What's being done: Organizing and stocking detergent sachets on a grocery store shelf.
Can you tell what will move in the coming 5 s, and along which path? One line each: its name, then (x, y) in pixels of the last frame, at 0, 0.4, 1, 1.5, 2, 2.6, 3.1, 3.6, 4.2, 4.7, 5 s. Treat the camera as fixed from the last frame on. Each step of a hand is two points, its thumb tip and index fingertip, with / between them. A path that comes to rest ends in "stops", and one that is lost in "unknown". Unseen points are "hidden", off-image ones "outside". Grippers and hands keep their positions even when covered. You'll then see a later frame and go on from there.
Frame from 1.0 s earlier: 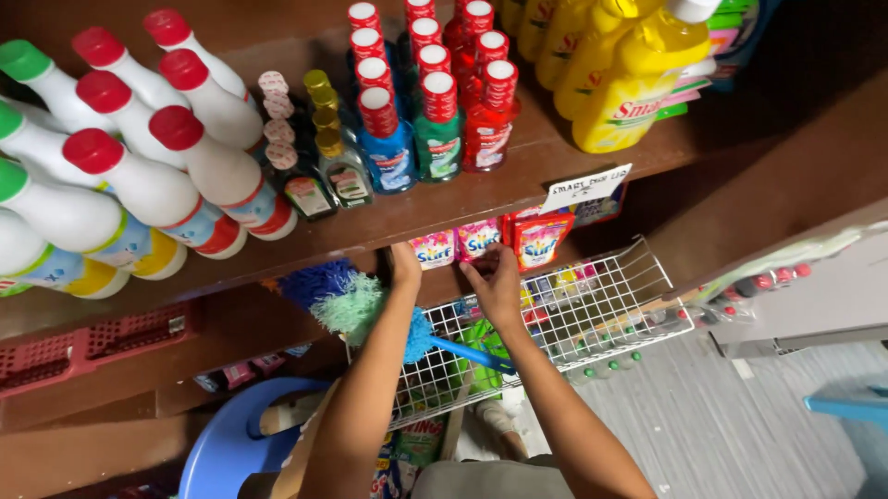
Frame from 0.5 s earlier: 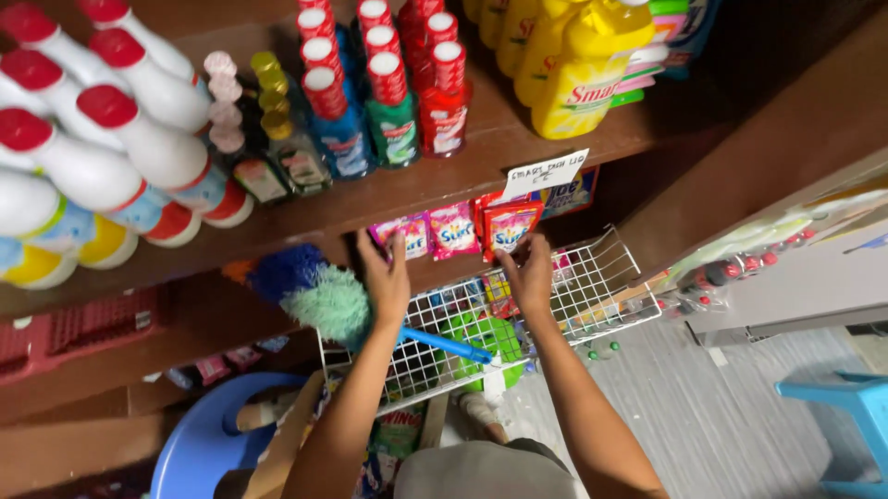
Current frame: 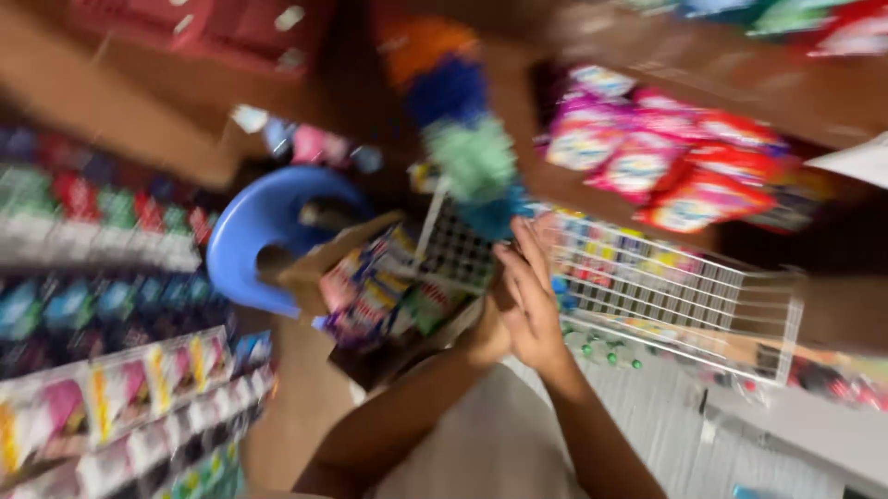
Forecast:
multicolored duster with blue handle: (465, 150) (465, 150) (465, 150) (470, 138) (551, 250) (538, 266) stops
stack of green Wings detergent sachets: (433, 304) (433, 304) (433, 304) (433, 304) (433, 304) (433, 304) (433, 304) (441, 312) (407, 343) (386, 398) (384, 414)
left hand: (518, 255)/(519, 222) (461, 336)/(429, 276) (365, 312)/(345, 286) (387, 315)/(359, 285) (379, 316)/(356, 294) (372, 320)/(356, 294) (444, 314)/(428, 281) (450, 316)/(424, 286) (407, 356)/(399, 312) (386, 390)/(389, 348) (382, 397)/(391, 353)
right hand: (515, 294)/(511, 246) (426, 294)/(407, 253) (440, 303)/(432, 284) (506, 230)/(515, 211) (629, 283)/(626, 271) (608, 309)/(603, 278) (507, 337)/(502, 327) (499, 347)/(493, 335) (437, 336)/(455, 287) (458, 367)/(433, 322) (433, 380)/(406, 353)

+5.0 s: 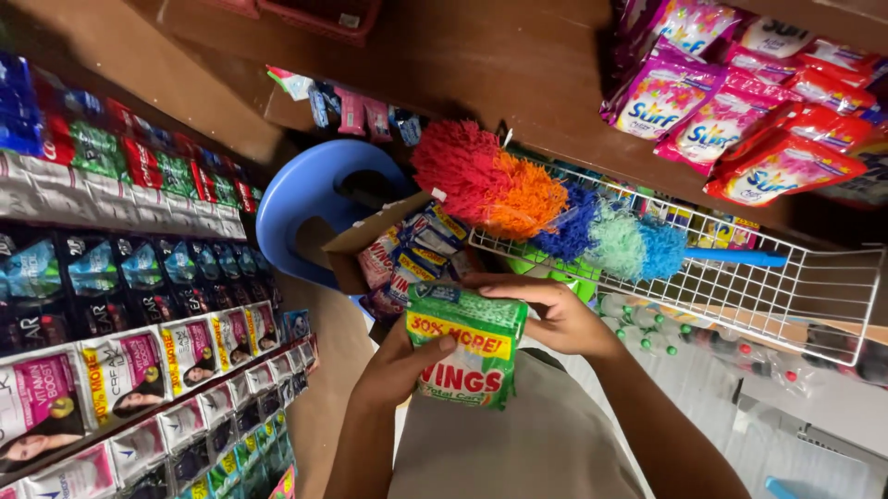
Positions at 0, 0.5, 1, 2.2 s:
stack of green Wings detergent sachets: (465, 347) (513, 367) (518, 318) (733, 160)
left hand: (451, 339)/(457, 300) (457, 340)/(468, 306) (478, 343)/(477, 287) (557, 268)/(522, 165)
right hand: (504, 325)/(480, 296) (521, 271)/(498, 268) (537, 252)/(523, 246) (570, 233)/(622, 175)

